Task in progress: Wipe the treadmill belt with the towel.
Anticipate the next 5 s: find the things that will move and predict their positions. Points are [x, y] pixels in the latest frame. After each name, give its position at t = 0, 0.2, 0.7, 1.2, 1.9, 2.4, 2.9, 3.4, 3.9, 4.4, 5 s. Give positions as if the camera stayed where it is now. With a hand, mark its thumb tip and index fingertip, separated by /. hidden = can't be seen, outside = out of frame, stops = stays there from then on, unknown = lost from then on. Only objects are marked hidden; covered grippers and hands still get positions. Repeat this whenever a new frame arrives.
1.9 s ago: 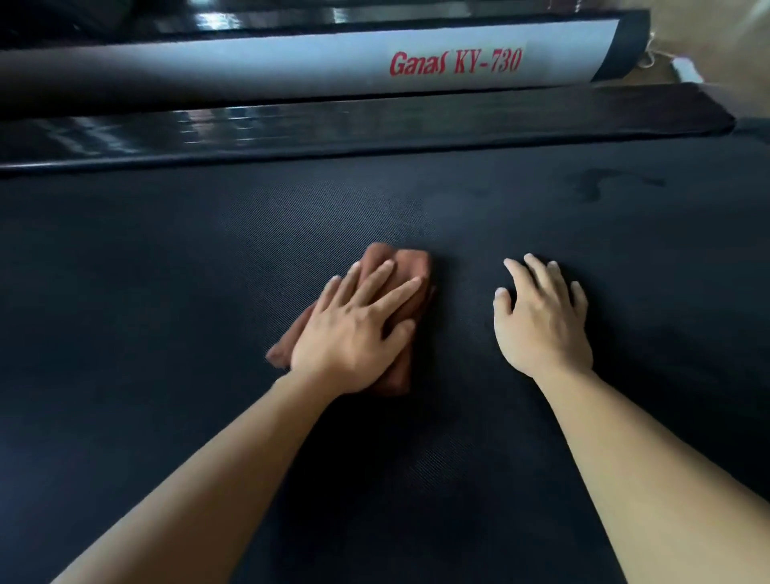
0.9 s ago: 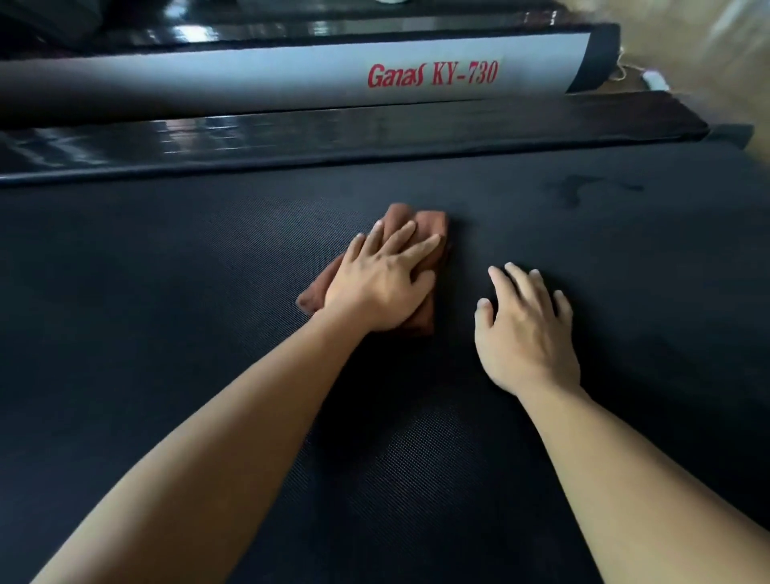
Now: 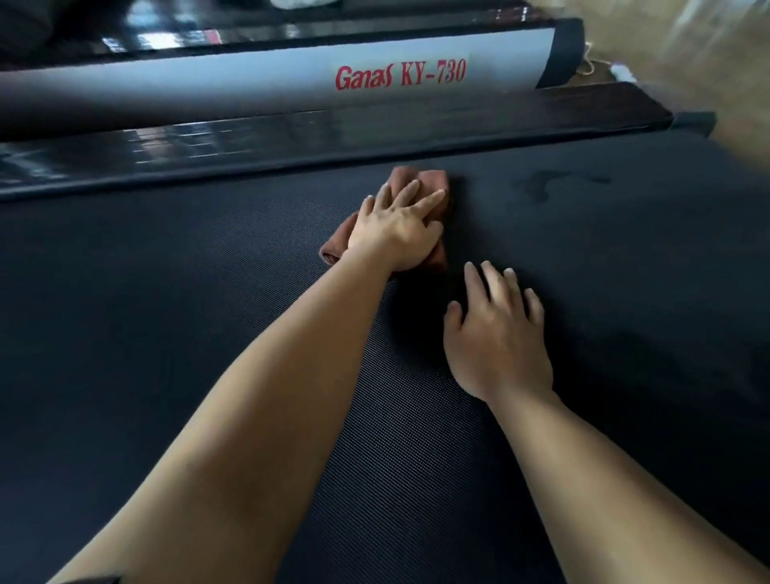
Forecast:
reddish-brown towel: [397, 223] [374, 267] [353, 260] [377, 203] [377, 229] [375, 276] [387, 342] [618, 353] [707, 440] [545, 416] [524, 514]
left hand: [438, 224]/[441, 192] [422, 267]/[425, 226] [392, 254]/[394, 217] [410, 201]/[412, 173] [415, 228]/[419, 196] [417, 277]/[423, 236] [441, 340]/[439, 290] [691, 366]/[680, 313] outside [615, 419]/[597, 351] [599, 544]/[594, 449]
right hand: [457, 303]/[474, 262] [456, 304]/[473, 267] [457, 305]/[473, 269] [457, 299]/[473, 262] [456, 304]/[471, 267] [457, 303]/[472, 266] [527, 332]/[516, 307] outside outside stops

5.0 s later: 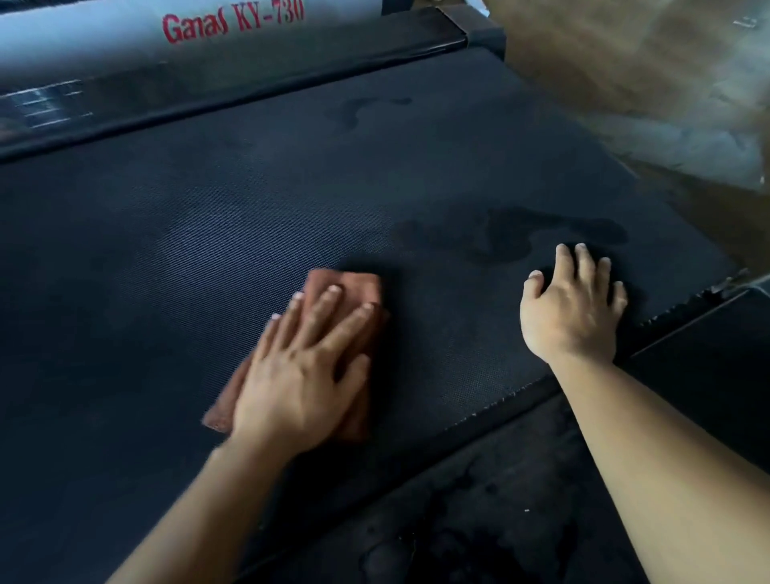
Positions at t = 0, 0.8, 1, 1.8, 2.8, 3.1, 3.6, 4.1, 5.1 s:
reddish-brown towel: [310, 359] [435, 332] [344, 291] [413, 291] [328, 277] [287, 232] [245, 282] [249, 213] [257, 151]
left hand: [361, 363]/[362, 306] [483, 338]/[487, 290] [391, 290]/[388, 245] [462, 293]/[467, 247] [375, 280]/[375, 234] [331, 220]/[319, 186] [293, 271]/[283, 229] [284, 196]/[268, 165] [290, 141]/[285, 116]
right hand: [540, 277]/[566, 251] [539, 275]/[563, 250] [539, 278]/[564, 252] [540, 277]/[565, 250] [539, 280]/[565, 254] [538, 278]/[564, 252] [531, 278]/[538, 258] [415, 213]/[421, 189] [413, 210]/[420, 184]

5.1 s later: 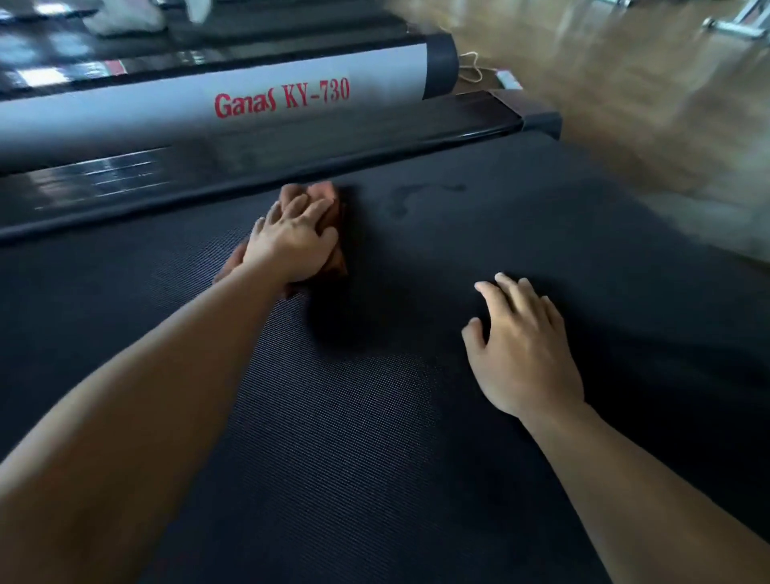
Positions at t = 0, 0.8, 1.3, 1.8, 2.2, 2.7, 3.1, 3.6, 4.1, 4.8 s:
reddish-brown towel: [292, 237] [340, 274] [331, 344] [617, 503] [541, 377] [727, 465] [620, 330] [654, 411] outside [704, 339]
left hand: [330, 229]/[326, 200] [382, 271]/[381, 234] [383, 336]/[376, 289] [705, 545]/[722, 471] [607, 388]/[604, 335] outside [686, 340]/[675, 295] [729, 430]/[728, 371] outside outside
right hand: [476, 323]/[483, 288] [478, 322]/[482, 286] [550, 351]/[545, 322] outside outside outside outside outside outside outside

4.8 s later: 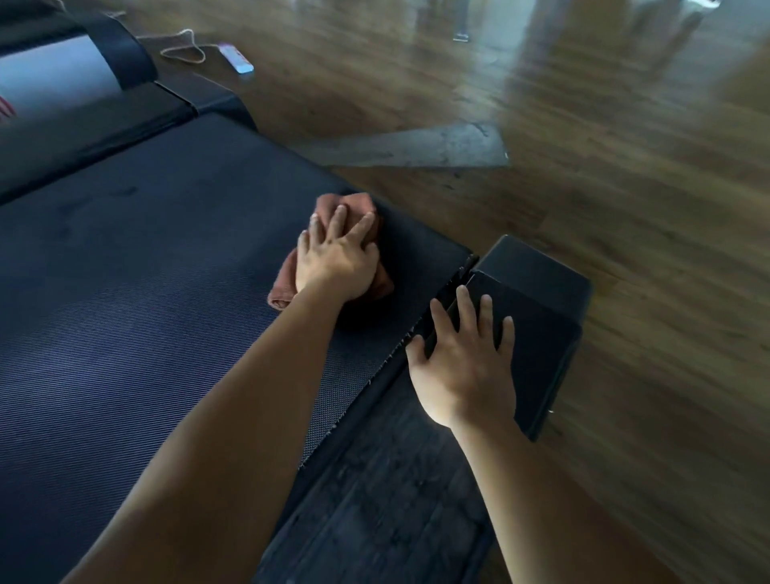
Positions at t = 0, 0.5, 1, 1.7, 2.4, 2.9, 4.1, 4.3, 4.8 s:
reddish-brown towel: [333, 252] [280, 312] [349, 297] [337, 288] [333, 250] [248, 345] [273, 231] [173, 246] [166, 170]
left hand: [372, 244]/[368, 215] [321, 299]/[313, 262] [390, 289]/[392, 253] [378, 279]/[377, 245] [367, 244]/[365, 215] [289, 330]/[288, 288] [303, 224]/[309, 193] [208, 233]/[205, 203] [195, 159]/[185, 140]
right hand: [417, 333]/[436, 297] [419, 332]/[436, 297] [417, 332]/[435, 297] [418, 333]/[434, 297] [418, 334]/[436, 297] [415, 337]/[420, 297] [349, 251]/[361, 222] stops

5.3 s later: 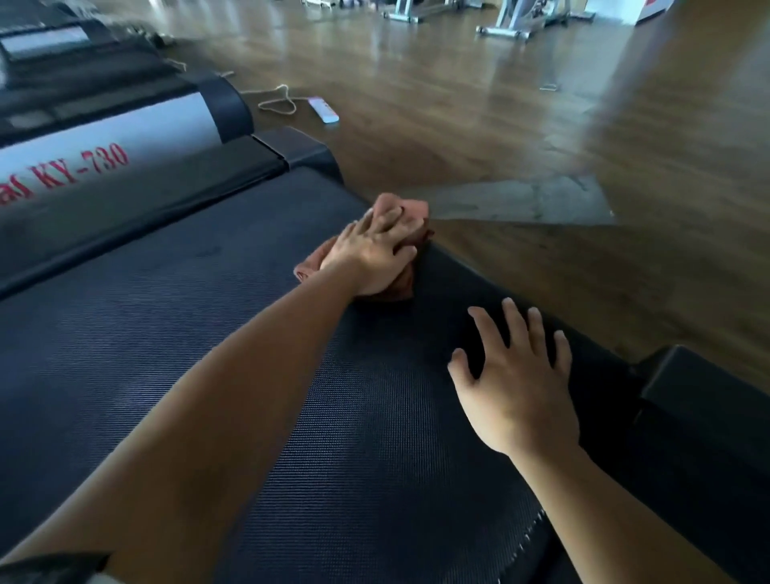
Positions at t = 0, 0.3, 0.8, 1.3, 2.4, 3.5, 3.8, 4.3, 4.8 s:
reddish-brown towel: [375, 249] [402, 305] [488, 426] [510, 417] [489, 459] [386, 506] outside outside outside
left hand: [412, 244]/[414, 215] [446, 302]/[454, 264] [547, 440]/[568, 387] [572, 425]/[586, 371] [555, 462]/[564, 403] [449, 503]/[448, 432] outside/[348, 557] outside outside
right hand: [460, 349]/[475, 307] [480, 356]/[480, 333] [595, 508]/[597, 465] [596, 494]/[624, 417] [593, 480]/[600, 421] [596, 499]/[593, 448] outside/[546, 542] outside [292, 489]/[305, 433]

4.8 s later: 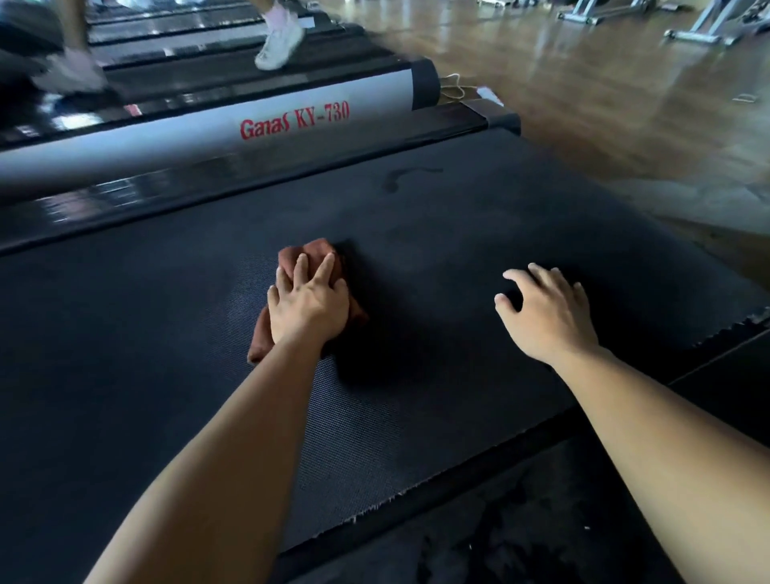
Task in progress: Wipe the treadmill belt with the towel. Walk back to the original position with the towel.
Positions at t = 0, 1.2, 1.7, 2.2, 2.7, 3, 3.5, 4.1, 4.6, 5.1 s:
reddish-brown towel: [306, 299] [367, 197] [464, 222] [397, 301] [241, 375] [143, 393] outside hidden hidden hidden
left hand: [339, 280]/[329, 255] [396, 187]/[396, 174] [495, 219]/[503, 199] [433, 294]/[435, 268] [278, 355]/[284, 321] [195, 361]/[206, 317] outside unknown
right hand: [501, 297]/[507, 275] [499, 291]/[507, 272] [499, 291]/[506, 270] [499, 296]/[509, 280] [380, 325]/[383, 319] [276, 330]/[296, 336] unknown

